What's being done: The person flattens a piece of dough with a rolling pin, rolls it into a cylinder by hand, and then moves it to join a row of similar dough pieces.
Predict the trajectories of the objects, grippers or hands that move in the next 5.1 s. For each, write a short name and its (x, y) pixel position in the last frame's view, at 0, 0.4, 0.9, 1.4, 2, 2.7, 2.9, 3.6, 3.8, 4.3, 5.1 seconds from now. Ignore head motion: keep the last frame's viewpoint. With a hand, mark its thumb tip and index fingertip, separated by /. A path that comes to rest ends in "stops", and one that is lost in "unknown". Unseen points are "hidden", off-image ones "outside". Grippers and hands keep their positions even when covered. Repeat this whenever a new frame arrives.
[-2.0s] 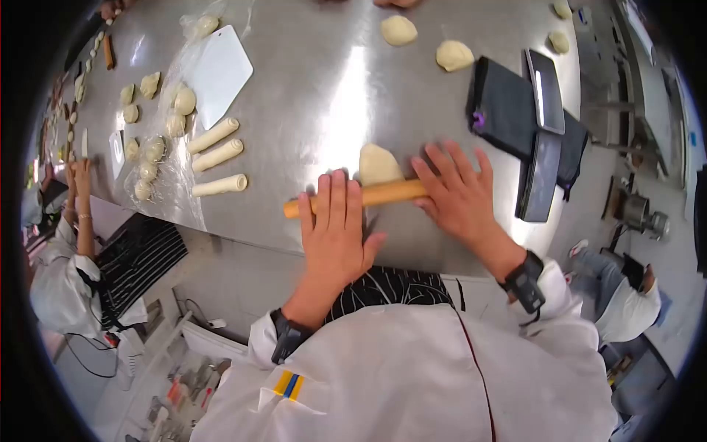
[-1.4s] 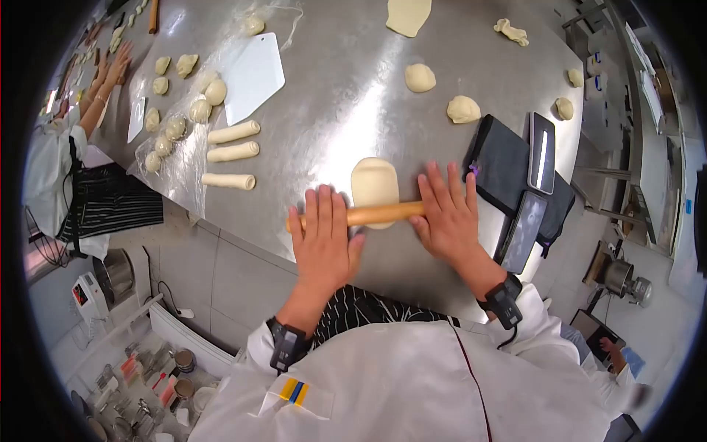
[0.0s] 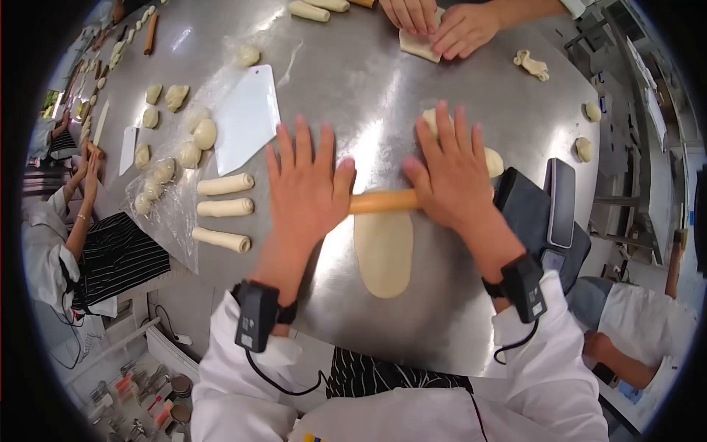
wooden rolling pin: (383, 201) (390, 240) (395, 229) (398, 241) (396, 216) (392, 250) (396, 281) (392, 267) (392, 228) (391, 225) (396, 244)
piece of pale dough: (383, 243) (385, 249) (385, 251) (388, 256) (382, 241) (386, 266) (389, 281) (388, 280) (384, 267) (381, 259) (387, 270)
left hand: (342, 161)/(322, 122) (358, 266)/(333, 223) (364, 259)/(334, 219) (356, 254)/(329, 214) (330, 185)/(302, 155) (352, 266)/(321, 231) (365, 320)/(332, 292) (359, 294)/(324, 258) (339, 193)/(302, 158) (350, 230)/(331, 187) (365, 293)/(335, 251)
right hand: (410, 159)/(426, 117) (422, 269)/(438, 227) (429, 250)/(448, 212) (423, 250)/(443, 216) (422, 201)/(441, 159) (427, 252)/(443, 215) (433, 303)/(451, 270) (430, 283)/(452, 243) (429, 194)/(445, 152) (419, 219)/(433, 176) (428, 284)/(444, 246)

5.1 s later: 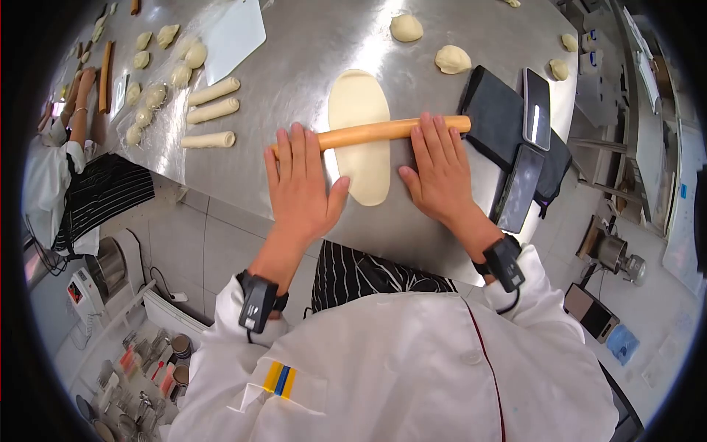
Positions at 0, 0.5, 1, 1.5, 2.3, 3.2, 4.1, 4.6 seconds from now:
wooden rolling pin: (372, 133) (372, 138) (375, 194) (432, 137) (456, 139) stops
piece of pale dough: (360, 137) (361, 141) (365, 153) (362, 147) (360, 134) (359, 135) (363, 57) (420, 290)
left hand: (341, 169)/(312, 130) (329, 141)/(301, 111) (337, 222)/(307, 184) (334, 119)/(311, 74) (356, 114)/(341, 63) (355, 196)/(360, 185) (323, 45)/(319, 32) (178, 223)/(207, 156)
right hand: (404, 163)/(416, 123) (404, 130)/(418, 99) (417, 202)/(425, 171) (449, 201)/(459, 177) (357, 121)/(367, 62) (382, 199)/(384, 189) (400, 37)/(400, 27) (560, 185)/(496, 126)

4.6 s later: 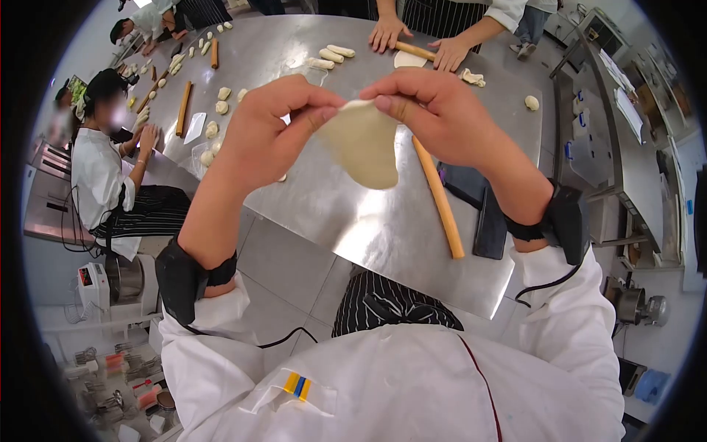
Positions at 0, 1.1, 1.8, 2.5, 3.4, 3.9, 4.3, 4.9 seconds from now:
piece of pale dough: (362, 144) (353, 189) (353, 184) (356, 201) (359, 203) (360, 203) (354, 199) (359, 211)
left hand: (321, 108)/(328, 103) (332, 138)/(327, 136) (353, 223)/(351, 211) (358, 266)/(358, 244) (355, 276)/(355, 258) (349, 170)/(347, 140) (339, 183)/(335, 145) (348, 207)/(337, 164)
right hand: (377, 104)/(370, 103) (367, 143)/(373, 138) (364, 224)/(360, 213) (374, 258)/(366, 243) (367, 277)/(363, 255) (365, 162)/(362, 142) (364, 187)/(358, 149) (362, 205)/(363, 162)

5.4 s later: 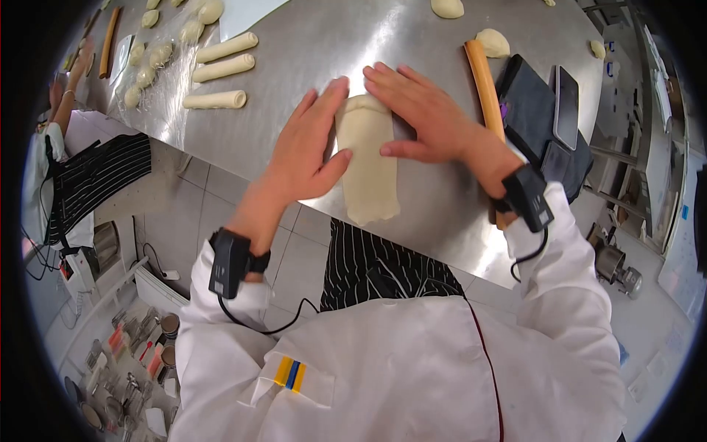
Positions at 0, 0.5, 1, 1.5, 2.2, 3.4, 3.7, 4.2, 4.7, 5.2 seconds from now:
piece of pale dough: (368, 158) (368, 172) (370, 191) (370, 202) (371, 215) (343, 143) (354, 178) (351, 174) (357, 174) (313, 124)
left hand: (343, 153)/(343, 85) (340, 182)/(346, 119) (336, 210)/(348, 157) (343, 224)/(353, 179) (358, 242)/(365, 205) (353, 166)/(331, 105) (396, 235)/(364, 171) (366, 199)/(362, 147) (386, 201)/(362, 143) (406, 139)/(366, 77)
right hand: (384, 150)/(367, 82) (392, 187)/(374, 124) (400, 208)/(373, 162) (399, 222)/(375, 181) (392, 237)/(372, 208) (408, 170)/(434, 127) (422, 197)/(437, 171) (360, 234)/(400, 163) (378, 230)/(418, 164) (420, 224)/(448, 176)

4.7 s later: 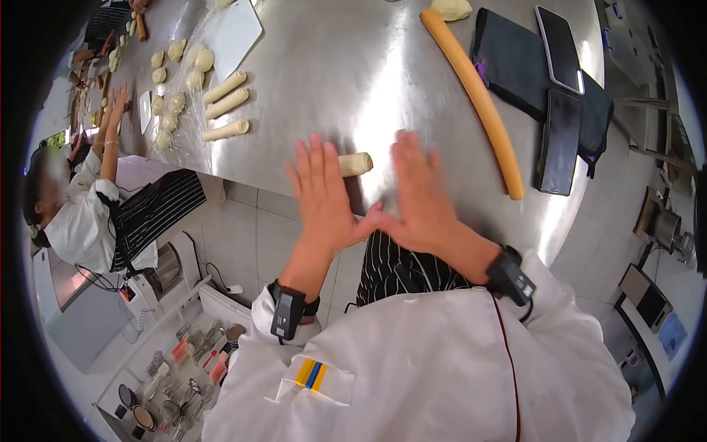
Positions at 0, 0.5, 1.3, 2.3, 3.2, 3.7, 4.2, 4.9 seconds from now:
wooden rolling pin: (484, 99) (484, 99) (484, 99) (485, 102) (343, 151) (345, 150) (363, 98) (362, 84)
piece of pale dough: (341, 167) (297, 134) (233, 89) (226, 65) stops
piece of pale dough: outside outside outside hidden (358, 151) (361, 130) (365, 130) (359, 123)
left hand: (377, 187)/(337, 139) (382, 125)/(329, 81) (210, 104)/(208, 86) (384, 86)/(382, 53) (332, 140)/(327, 91) (306, 160)/(297, 115) (330, 46)/(324, 11) (319, 61)/(316, 21)
right hand: (368, 215)/(396, 146) (409, 204)/(426, 150) (233, 92)/(222, 77) (469, 112)/(490, 91) (381, 154)/(400, 126) (379, 171)/(405, 141) (403, 58)/(427, 30) (409, 64)/(439, 34)

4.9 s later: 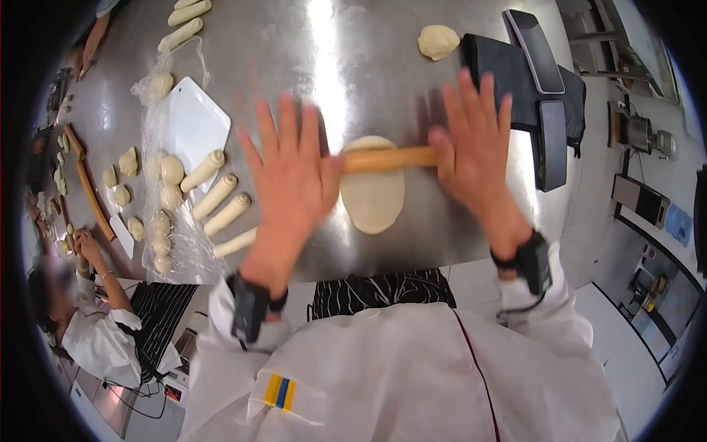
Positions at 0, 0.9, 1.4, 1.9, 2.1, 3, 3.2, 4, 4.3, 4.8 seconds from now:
wooden rolling pin: (381, 160) (385, 137) (381, 160) (374, 170) (383, 215) (382, 225) (376, 199) (489, 153) (497, 147) (497, 147)
piece of pale dough: (372, 185) (373, 169) (373, 180) (371, 181) (375, 206) (377, 236) (373, 207) (378, 227) (374, 218) (375, 200)
left hand: (326, 147)/(305, 99) (341, 124)/(320, 83) (345, 174)/(331, 130) (319, 126)/(296, 88) (342, 217)/(319, 182) (337, 226)/(316, 190) (329, 190)/(306, 153) (379, 277)/(373, 244) (368, 269)/(365, 240) (350, 115)/(349, 99)
right hand: (429, 132)/(448, 87) (417, 116)/(439, 76) (419, 163)/(433, 126) (422, 127)/(436, 99) (426, 213)/(444, 186) (420, 221)/(434, 190) (422, 175)/(439, 145) (513, 192)/(526, 179) (381, 266)/(375, 249) (381, 109)/(380, 93)

